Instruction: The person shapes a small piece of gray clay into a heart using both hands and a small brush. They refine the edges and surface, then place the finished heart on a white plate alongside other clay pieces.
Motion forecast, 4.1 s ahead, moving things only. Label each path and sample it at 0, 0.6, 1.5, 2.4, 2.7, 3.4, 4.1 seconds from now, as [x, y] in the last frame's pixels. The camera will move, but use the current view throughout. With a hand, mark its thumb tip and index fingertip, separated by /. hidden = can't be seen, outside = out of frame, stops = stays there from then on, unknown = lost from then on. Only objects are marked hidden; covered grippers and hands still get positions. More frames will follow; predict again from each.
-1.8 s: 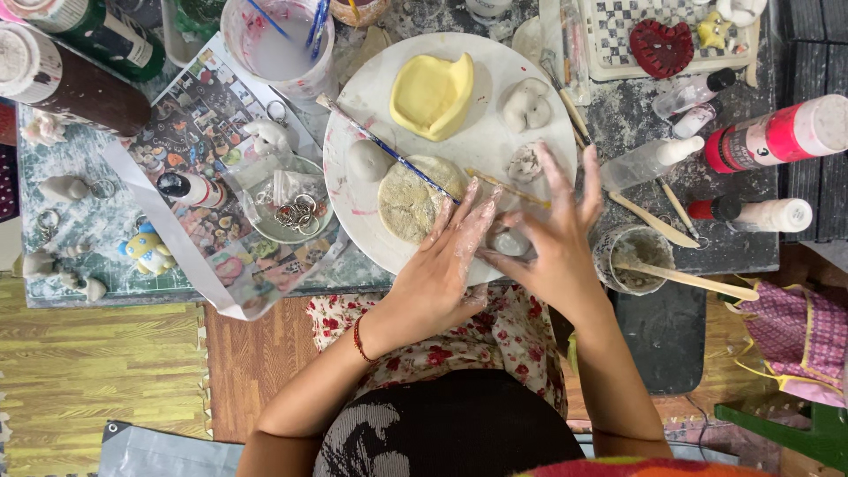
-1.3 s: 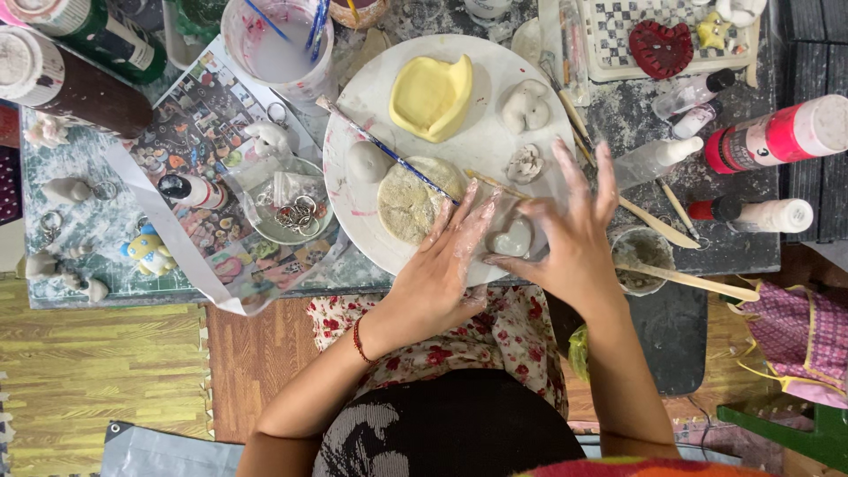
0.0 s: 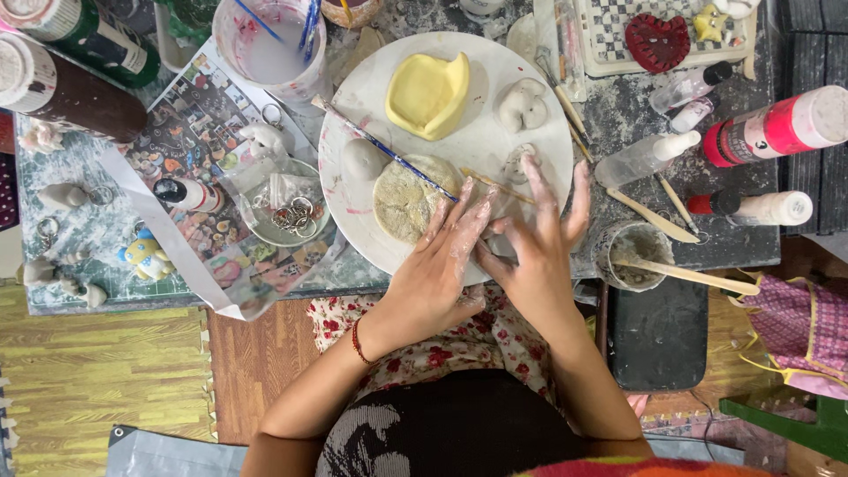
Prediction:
right hand: [474, 244]/[500, 233] [477, 249]/[504, 216] [480, 254]/[502, 229] [492, 259]/[512, 223] [506, 269]/[521, 216] [510, 300]/[530, 241] [517, 252]/[613, 179]

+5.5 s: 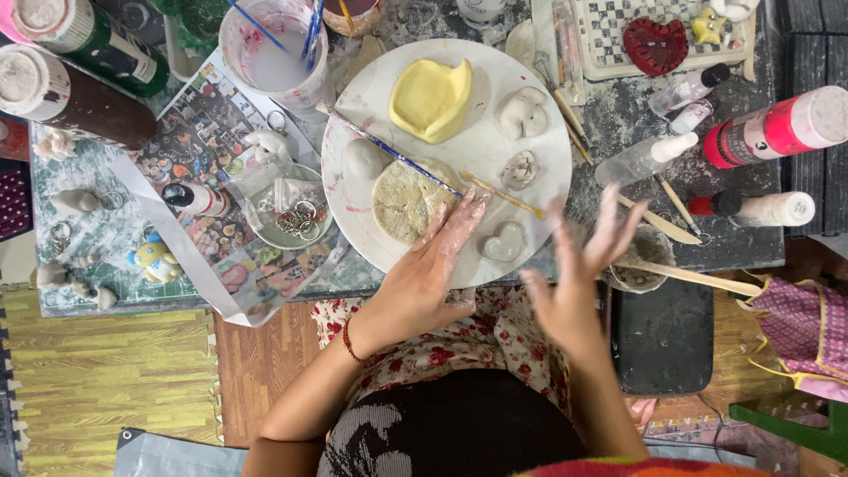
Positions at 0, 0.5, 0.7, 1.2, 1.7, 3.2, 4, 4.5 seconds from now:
small yellow-handled brush: [504, 195] [504, 195] [504, 195] [504, 195] [504, 195] [504, 195] [504, 195] [522, 203]
right hand: [527, 267]/[557, 204] [489, 312]/[520, 254] [515, 305]/[523, 255] [495, 305]/[502, 261] [497, 300]/[506, 247] [501, 289]/[516, 237] [528, 244]/[545, 225] [532, 224]/[559, 210]

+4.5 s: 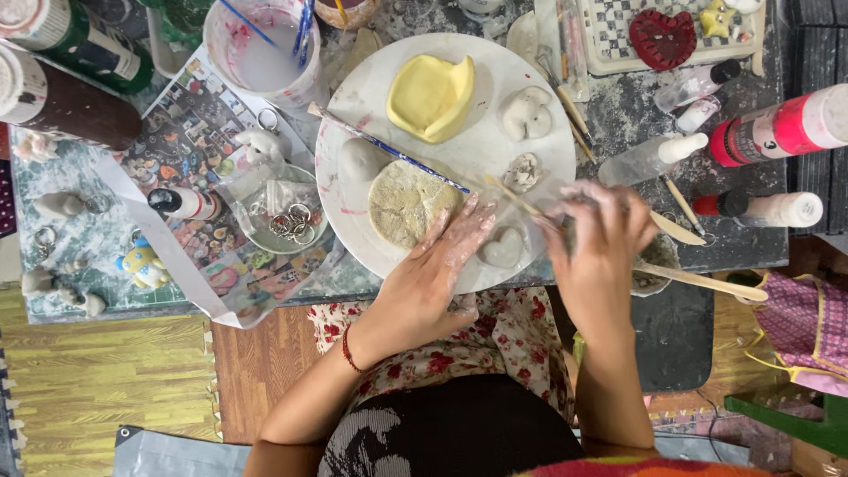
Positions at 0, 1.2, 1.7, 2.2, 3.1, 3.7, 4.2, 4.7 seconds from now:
small gray clay heart: [502, 249] [523, 246] stops
small yellow-handled brush: [525, 205] [540, 280] [531, 279] [533, 278] [543, 270] [521, 281] [522, 282] [537, 278]
left hand: [474, 315]/[490, 222] [504, 264]/[535, 216] [491, 267]/[537, 215] [491, 268]/[536, 213] [489, 272]/[534, 209] [496, 269]/[537, 206] stops
right hand: [534, 224]/[561, 209] [553, 297]/[558, 289] [538, 302]/[545, 296] [543, 305]/[546, 296] [548, 297]/[553, 294] [525, 306]/[534, 299] [527, 310]/[536, 305] [546, 302]/[555, 297]

